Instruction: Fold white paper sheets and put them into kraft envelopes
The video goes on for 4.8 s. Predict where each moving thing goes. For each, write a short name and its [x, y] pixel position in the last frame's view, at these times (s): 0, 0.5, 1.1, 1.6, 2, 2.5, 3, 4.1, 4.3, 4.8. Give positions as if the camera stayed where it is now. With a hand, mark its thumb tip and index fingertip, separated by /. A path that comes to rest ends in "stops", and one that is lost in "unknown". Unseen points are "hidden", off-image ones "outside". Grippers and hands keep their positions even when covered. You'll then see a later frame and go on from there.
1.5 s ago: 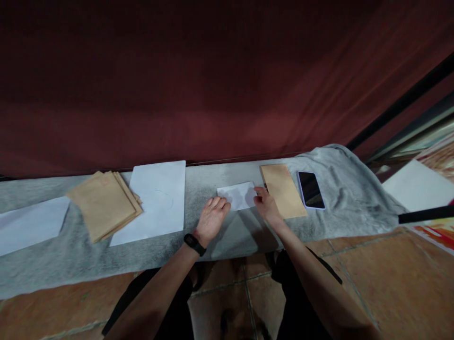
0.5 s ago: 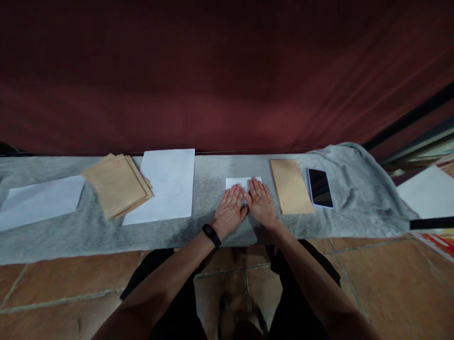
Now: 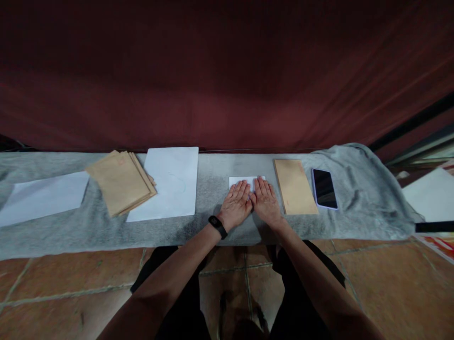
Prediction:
left hand: [249, 202]/[250, 186] [241, 192]/[236, 177] [243, 195]/[240, 181] [241, 202]/[238, 186] [236, 203]/[239, 194] [233, 182]/[232, 185] [232, 191]/[231, 174] [243, 202]/[238, 185] stops
right hand: [251, 194]/[255, 180] [252, 195]/[259, 181] [253, 195]/[261, 182] [250, 199]/[253, 184] [250, 203]/[253, 186] [262, 187]/[260, 190] [262, 186]/[262, 185] [249, 198]/[251, 183] [250, 198]/[254, 183] [253, 197]/[258, 183]

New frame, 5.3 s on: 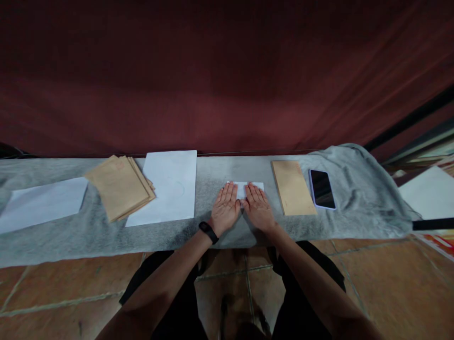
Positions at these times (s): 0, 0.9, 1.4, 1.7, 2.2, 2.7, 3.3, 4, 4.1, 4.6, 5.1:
right hand: [243, 201]/[246, 187] [247, 200]/[250, 186] [251, 199]/[253, 189] [244, 197]/[246, 186] [248, 197]/[254, 184] [256, 198]/[262, 185] [247, 203]/[249, 189] [249, 201]/[251, 187] [247, 201]/[247, 188] [246, 200]/[250, 186] [252, 198]/[258, 186]

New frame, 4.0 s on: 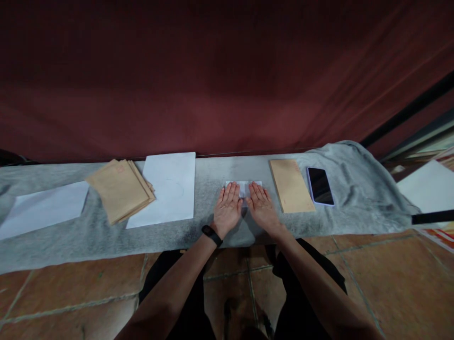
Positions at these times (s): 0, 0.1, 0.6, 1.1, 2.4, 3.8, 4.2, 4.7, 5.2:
left hand: [240, 201]/[238, 187] [242, 201]/[243, 187] [240, 198]/[239, 184] [241, 198]/[234, 184] [236, 197]/[229, 184] [239, 206]/[237, 190] [233, 194]/[231, 184] [232, 188]/[234, 177] [228, 206]/[238, 202]
right hand: [248, 200]/[249, 187] [245, 200]/[245, 188] [245, 199]/[248, 185] [251, 197]/[256, 185] [252, 198]/[258, 184] [246, 202]/[250, 187] [254, 191]/[254, 181] [255, 181]/[250, 181] [252, 205]/[246, 205]

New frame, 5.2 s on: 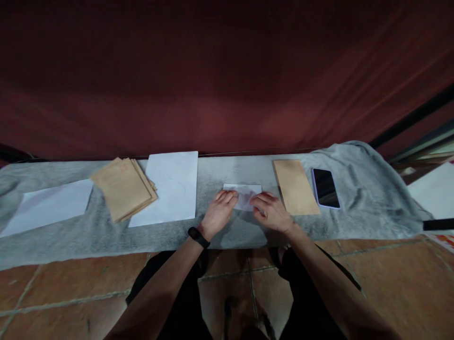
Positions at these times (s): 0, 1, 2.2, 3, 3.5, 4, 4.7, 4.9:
left hand: [230, 207]/[240, 203] [239, 206]/[232, 190] [236, 205]/[228, 190] [240, 207]/[239, 191] [241, 208]/[243, 192] [242, 208]/[244, 192] [238, 206]/[234, 190] [239, 207]/[233, 190]
right hand: [255, 206]/[249, 207] [246, 204]/[250, 188] [240, 207]/[245, 191] [246, 204]/[247, 190] [242, 208]/[244, 193] [246, 207]/[247, 192] [249, 208]/[253, 191] [250, 208]/[256, 190]

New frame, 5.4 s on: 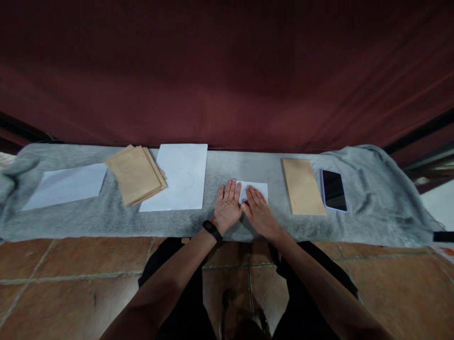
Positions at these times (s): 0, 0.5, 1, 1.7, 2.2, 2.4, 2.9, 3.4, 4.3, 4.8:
left hand: [243, 202]/[240, 185] [244, 201]/[238, 184] [242, 201]/[236, 184] [247, 205]/[247, 189] [248, 207]/[250, 191] [246, 207]/[250, 190] [243, 203]/[243, 188] [239, 199]/[233, 184] [246, 199]/[244, 184] [247, 200]/[238, 183]
right hand: [244, 205]/[246, 188] [248, 204]/[253, 189] [254, 203]/[259, 187] [257, 202]/[262, 187] [249, 202]/[251, 187] [243, 203]/[247, 188] [247, 202]/[251, 187] [253, 201]/[260, 186] [251, 202]/[256, 187] [256, 201]/[263, 186]

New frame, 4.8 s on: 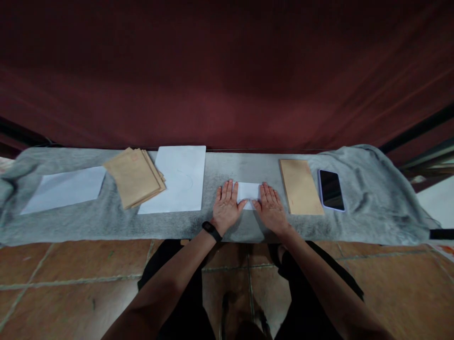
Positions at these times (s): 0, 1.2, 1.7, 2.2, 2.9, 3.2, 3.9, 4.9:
kraft envelope: [131, 178] [131, 178] [130, 172] [107, 179] [226, 183] [227, 185] [233, 198] [231, 198]
left hand: [245, 201]/[236, 184] [186, 180]/[168, 169] [147, 190]/[117, 191] [107, 192]/[106, 191] [248, 201]/[246, 197] [247, 199]/[247, 197] [243, 221]/[244, 182] [243, 215]/[249, 185]
right hand: [254, 202]/[261, 186] [244, 204]/[247, 189] [245, 205]/[247, 189] [245, 205]/[247, 190] [245, 194]/[244, 188] [250, 195]/[246, 191] [253, 193]/[252, 189] [255, 194]/[250, 193]

